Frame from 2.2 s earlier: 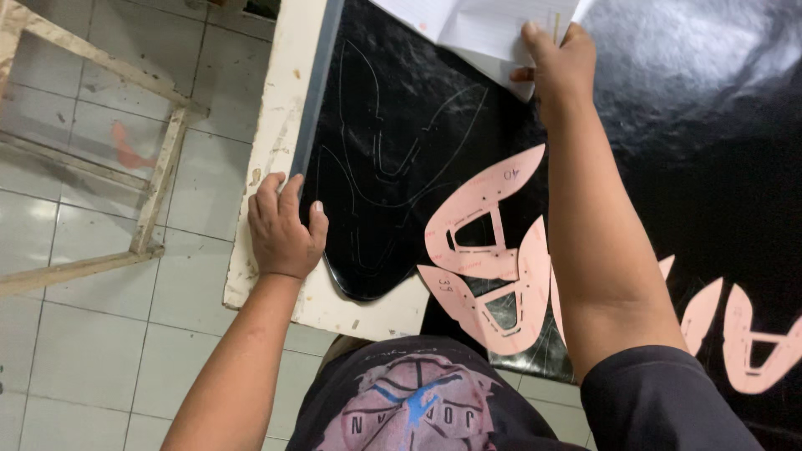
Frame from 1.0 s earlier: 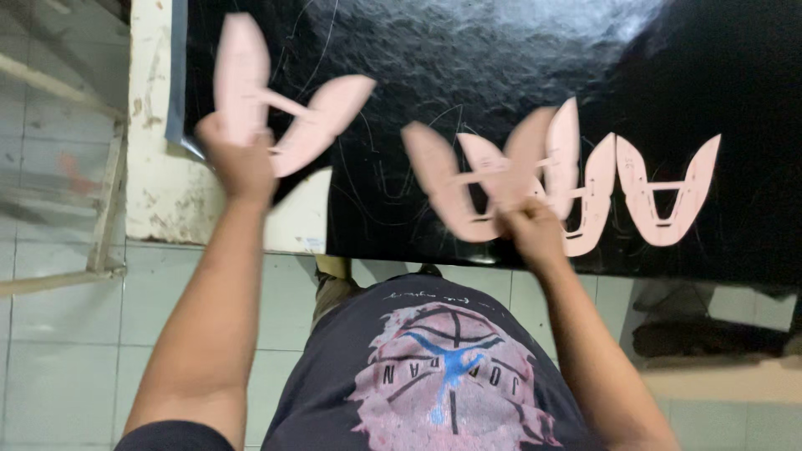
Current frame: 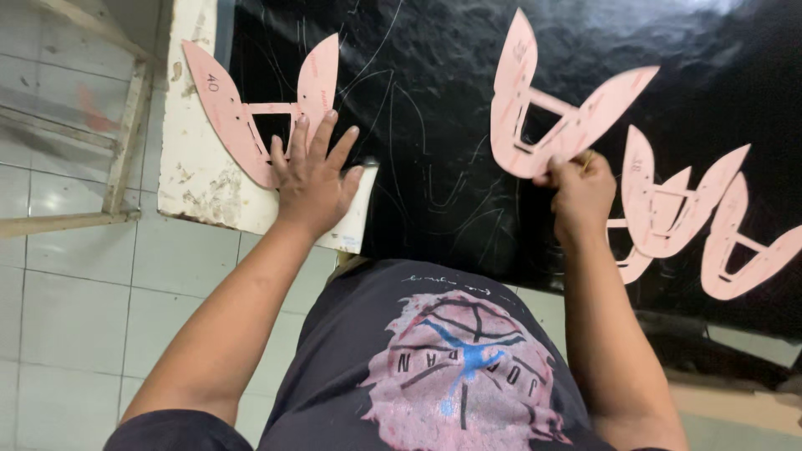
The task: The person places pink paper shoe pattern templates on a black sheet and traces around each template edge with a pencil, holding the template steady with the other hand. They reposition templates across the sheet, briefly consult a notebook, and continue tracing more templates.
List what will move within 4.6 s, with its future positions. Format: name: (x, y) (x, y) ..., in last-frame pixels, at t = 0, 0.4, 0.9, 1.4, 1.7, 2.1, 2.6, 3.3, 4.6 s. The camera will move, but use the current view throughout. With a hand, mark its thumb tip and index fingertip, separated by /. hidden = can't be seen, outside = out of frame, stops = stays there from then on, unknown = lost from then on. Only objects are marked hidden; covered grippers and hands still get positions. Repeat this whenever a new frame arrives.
pink shoe template marked 39: (550, 103) (496, 88) (475, 71) (468, 66) stops
thin yellow pencil: (585, 163) (546, 149) (524, 123) (541, 101) (551, 89) (549, 89) (543, 85) stops
left hand: (360, 173)/(354, 132) (365, 178)/(357, 137) (409, 55)/outside (413, 86)/(414, 32) (415, 89)/(419, 39) (420, 92)/(421, 38) (422, 94)/(419, 38) (424, 93)/(421, 42) (428, 94)/(425, 41)
right hand: (555, 156)/(557, 152) (519, 142)/(521, 135) (493, 118)/(514, 106) (514, 95)/(539, 51) (515, 95)/(539, 48) (517, 96)/(542, 51) (516, 90)/(541, 45) stops

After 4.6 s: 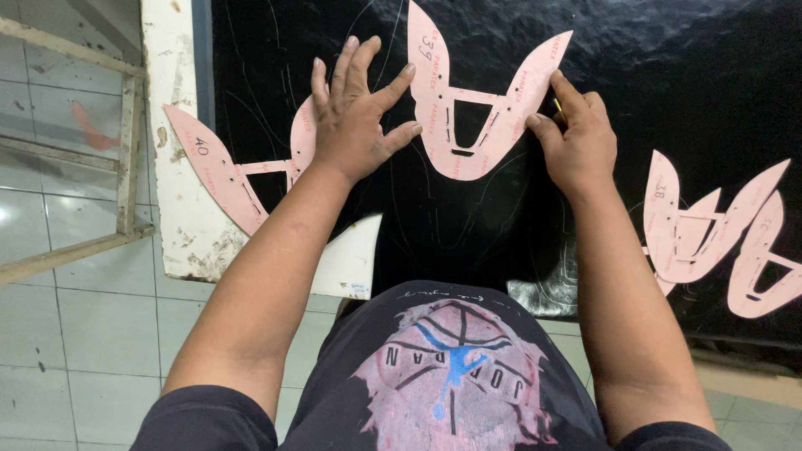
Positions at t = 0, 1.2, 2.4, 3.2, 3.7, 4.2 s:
thin yellow pencil: (558, 106) (553, 107) (422, 86) hidden hidden outside
left hand: (430, 126)/(423, 69) (425, 138)/(432, 111) (471, 162)/(459, 137) (457, 141)/(461, 137) (456, 141)/(457, 133) (457, 140)/(462, 130)
right hand: (525, 112)/(554, 61) (524, 114)/(554, 63) (398, 73)/(406, 77) unknown

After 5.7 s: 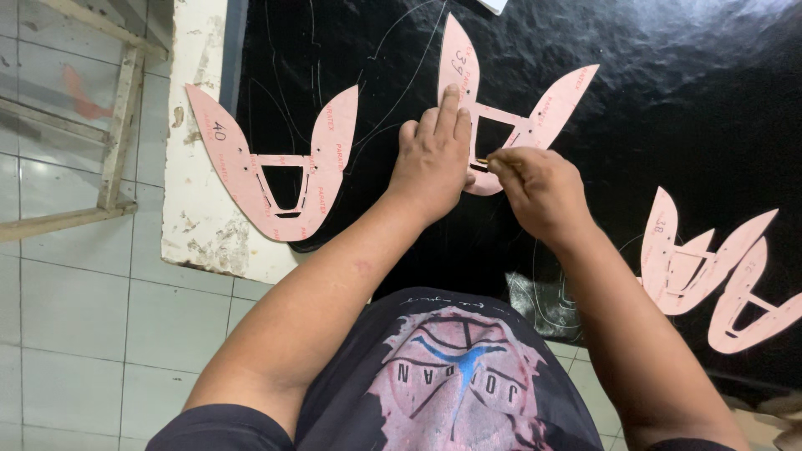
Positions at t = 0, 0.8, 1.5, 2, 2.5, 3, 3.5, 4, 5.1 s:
thin yellow pencil: (487, 163) (542, 117) (565, 88) (620, 63) (556, 155) (557, 154) (544, 165) (505, 195) hidden
left hand: (469, 177)/(463, 109) (470, 161)/(508, 116) (481, 162)/(516, 118) (486, 156)/(525, 119) (484, 163)/(524, 122) (470, 162)/(512, 119) (468, 162)/(512, 120) (465, 170)/(472, 105) (462, 136)/(472, 114)
right hand: (494, 162)/(493, 156) (545, 117)/(548, 113) (561, 75)/(565, 76) (623, 44)/(624, 48) (558, 162)/(561, 156) (563, 153)/(567, 148) (552, 156)/(555, 154) (502, 200)/(504, 196) (504, 172)/(506, 166)

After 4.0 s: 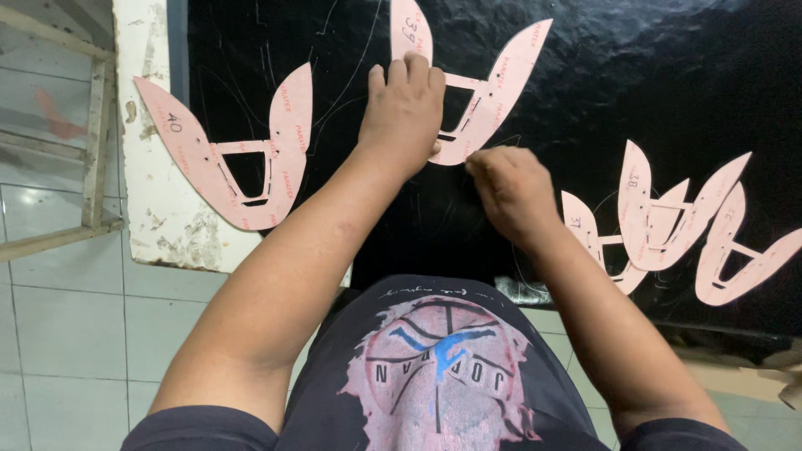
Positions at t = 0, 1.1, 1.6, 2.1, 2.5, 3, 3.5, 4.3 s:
thin yellow pencil: (472, 160) hidden (428, 141) (477, 164) (513, 130) (480, 130) (513, 98) (493, 119)
left hand: (434, 142)/(432, 74) (424, 105)/(432, 82) (429, 126)/(429, 84) (431, 131)/(428, 88) (433, 136)/(424, 98) (433, 136)/(426, 94) stops
right hand: (470, 165)/(472, 161) (468, 136)/(469, 130) (439, 157)/(432, 147) (484, 172)/(479, 163) (511, 136)/(510, 129) (481, 136)/(483, 132) (505, 98)/(508, 93) (495, 118)/(499, 115)

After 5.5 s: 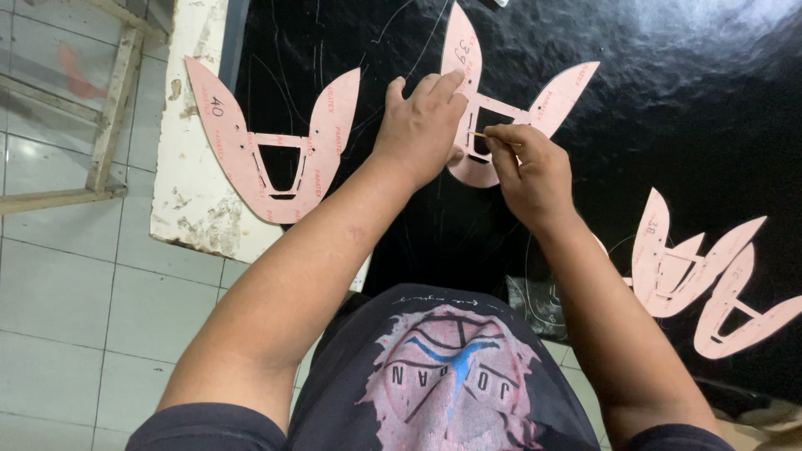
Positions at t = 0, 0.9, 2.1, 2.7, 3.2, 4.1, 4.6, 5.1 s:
thin yellow pencil: (489, 137) (481, 132) (479, 98) (481, 77) (608, 94) (564, 123) (581, 130) (485, 190)
left hand: (460, 154)/(460, 107) (463, 156)/(463, 108) (461, 132)/(461, 115) (458, 127)/(460, 111) (456, 138)/(494, 95) (459, 143)/(500, 107) (448, 136)/(486, 108) (428, 212)/(425, 177)
right hand: (491, 143)/(493, 134) (488, 124)/(491, 122) (480, 95)/(481, 92) (479, 63)/(482, 61) (584, 74)/(603, 63) (546, 113)/(556, 113) (567, 111)/(557, 111) (481, 197)/(483, 161)

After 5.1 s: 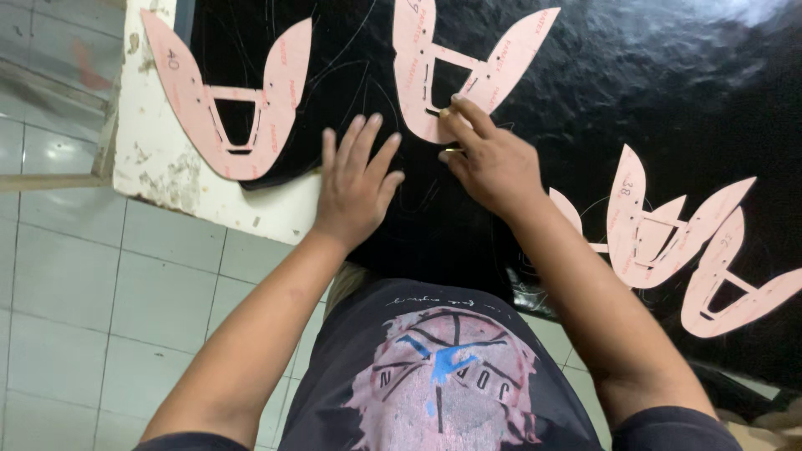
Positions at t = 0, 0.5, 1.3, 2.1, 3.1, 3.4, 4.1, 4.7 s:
pink shoe template marked 39: (456, 58) (547, 78) (525, 136) stops
thin yellow pencil: (452, 150) (530, 139) (478, 132) (473, 167) (475, 250) (516, 260) (530, 251) hidden
large glossy black sheet: (589, 113) (589, 113) (589, 113) (589, 113) (589, 113) (551, 165) (530, 189) (601, 151)
left hand: (397, 175)/(392, 137) (359, 201)/(354, 169) (357, 199)/(360, 171) (354, 204)/(354, 178) (362, 270)/(361, 261) (360, 305)/(367, 294) (328, 316)/(337, 302) (328, 265)/(334, 259)
right hand: (449, 158)/(450, 119) (520, 143)/(518, 133) (445, 126)/(446, 118) (448, 171)/(446, 168) (449, 243)/(455, 244) (493, 250)/(500, 248) (515, 234)/(513, 236) (575, 294)/(599, 275)

